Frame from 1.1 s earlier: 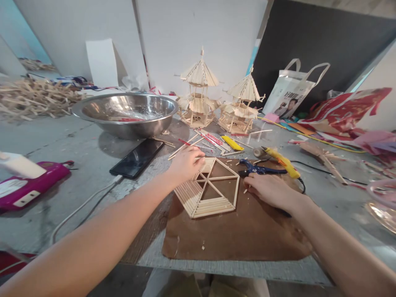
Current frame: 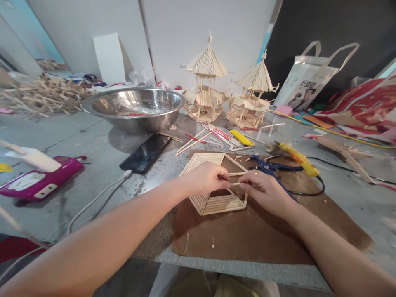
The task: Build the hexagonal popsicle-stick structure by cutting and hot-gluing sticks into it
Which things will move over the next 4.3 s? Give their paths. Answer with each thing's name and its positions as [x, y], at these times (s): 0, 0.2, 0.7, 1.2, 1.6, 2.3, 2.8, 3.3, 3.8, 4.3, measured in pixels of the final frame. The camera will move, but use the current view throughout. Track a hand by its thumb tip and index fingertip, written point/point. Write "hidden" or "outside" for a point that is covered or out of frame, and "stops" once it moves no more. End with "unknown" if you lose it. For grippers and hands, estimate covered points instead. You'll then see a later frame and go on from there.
short wooden stick: [234, 184] [228, 189] [226, 193] [226, 193] [225, 193] [225, 193] [225, 193] [228, 185] [224, 163] [221, 158]
blue cutting pliers: [267, 167] [267, 167] [267, 167] [267, 167] [267, 167] [267, 167] [267, 167] [268, 169] [270, 161] [320, 134]
left hand: [230, 186]/[229, 187] [226, 190]/[224, 191] [225, 194]/[225, 196] [223, 194]/[225, 197] [222, 193]/[223, 198] [223, 193]/[220, 199] [225, 191]/[228, 194] [229, 185]/[226, 189] [228, 164]/[224, 171] [226, 160]/[224, 166]
right hand: [242, 185]/[239, 189] [242, 186]/[236, 182] [241, 188]/[237, 188] [243, 192]/[235, 193] [242, 195]/[233, 196] [241, 196]/[233, 196] [241, 196]/[232, 196] [270, 177]/[282, 180] [274, 169]/[278, 171] [299, 159]/[302, 155]

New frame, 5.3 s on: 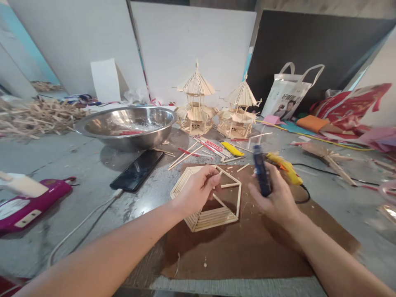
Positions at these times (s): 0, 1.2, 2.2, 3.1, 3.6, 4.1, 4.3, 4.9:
short wooden stick: [217, 175] [216, 184] [217, 182] [221, 188] [218, 201] [216, 207] stops
blue cutting pliers: [261, 171] [239, 181] [239, 183] [247, 176] [247, 178] [247, 181] stops
left hand: [220, 177]/[219, 183] [227, 183]/[225, 190] [228, 183]/[228, 187] [224, 191]/[220, 193] [221, 201]/[218, 206] [220, 204]/[219, 208] stops
right hand: [252, 185]/[253, 167] [250, 193]/[243, 176] [250, 194]/[243, 183] [252, 184]/[250, 170] [243, 187]/[252, 176] [242, 190]/[253, 175] stops

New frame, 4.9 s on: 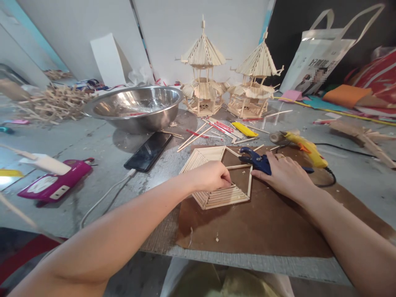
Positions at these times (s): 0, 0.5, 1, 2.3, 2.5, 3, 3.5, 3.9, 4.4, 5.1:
short wooden stick: [225, 186] [225, 186] [225, 187] [224, 165] [224, 162] [224, 161] [222, 162] [223, 162] [224, 163] [218, 153]
yellow hot glue gun: [306, 148] [306, 148] [306, 148] [313, 131] [314, 129] [317, 128] [281, 150] [279, 150] [279, 150] [274, 158]
left hand: [229, 186]/[230, 189] [229, 187]/[230, 188] [229, 188]/[231, 189] [230, 161]/[227, 164] [229, 159]/[225, 160] [228, 158]/[227, 158] [229, 158]/[229, 160] [229, 159]/[230, 161] [229, 159]/[231, 161] [222, 149]/[220, 151]

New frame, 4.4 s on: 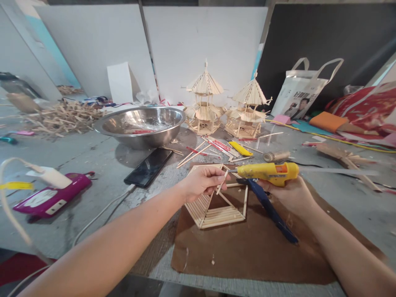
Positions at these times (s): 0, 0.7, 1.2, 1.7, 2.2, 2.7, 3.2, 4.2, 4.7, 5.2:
short wooden stick: [222, 181] [217, 172] [218, 171] [218, 171] [218, 171] [217, 170] [217, 170] [221, 182] [221, 182] [220, 196]
yellow hot glue gun: [271, 172] [267, 178] [263, 182] [262, 182] [262, 183] [266, 182] [260, 185] [252, 193] [252, 193] [264, 184]
left hand: [227, 178]/[229, 180] [221, 168]/[219, 170] [221, 166]/[220, 168] [221, 166]/[220, 169] [221, 166]/[220, 168] [220, 167]/[219, 169] [220, 166]/[219, 169] [228, 179]/[227, 181] [228, 181]/[227, 182] [226, 196]/[225, 197]
right hand: [259, 183]/[258, 175] [256, 188]/[259, 179] [255, 192]/[254, 183] unknown

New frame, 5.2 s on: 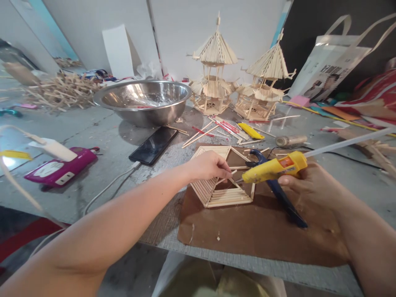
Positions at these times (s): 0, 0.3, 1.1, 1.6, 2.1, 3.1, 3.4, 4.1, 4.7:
short wooden stick: [225, 177] [225, 182] [226, 187] stops
left hand: [232, 177]/[230, 179] [232, 181]/[230, 182] [232, 187]/[231, 188] stops
right hand: [274, 179]/[272, 180] [276, 178]/[275, 177] [277, 173]/[287, 182] [276, 173]/[279, 181] [275, 175]/[276, 179] stops

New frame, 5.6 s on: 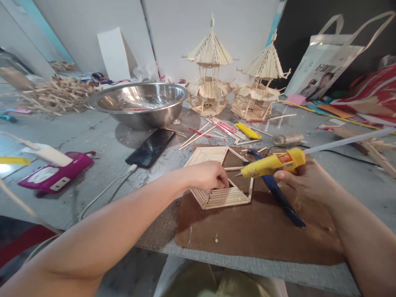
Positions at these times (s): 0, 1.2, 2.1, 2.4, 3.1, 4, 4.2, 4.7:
yellow hot glue gun: [275, 163] hidden [317, 139] [316, 147] stops
long wooden stick: [198, 138] [198, 138] [200, 134] [200, 135] [248, 144] [239, 180] stops
left hand: [222, 188]/[228, 190] [210, 150]/[210, 154] [187, 139]/[189, 137] [189, 143]/[187, 146] [218, 155]/[215, 159] [228, 180]/[226, 179] [229, 185]/[227, 184] [228, 186]/[229, 187]

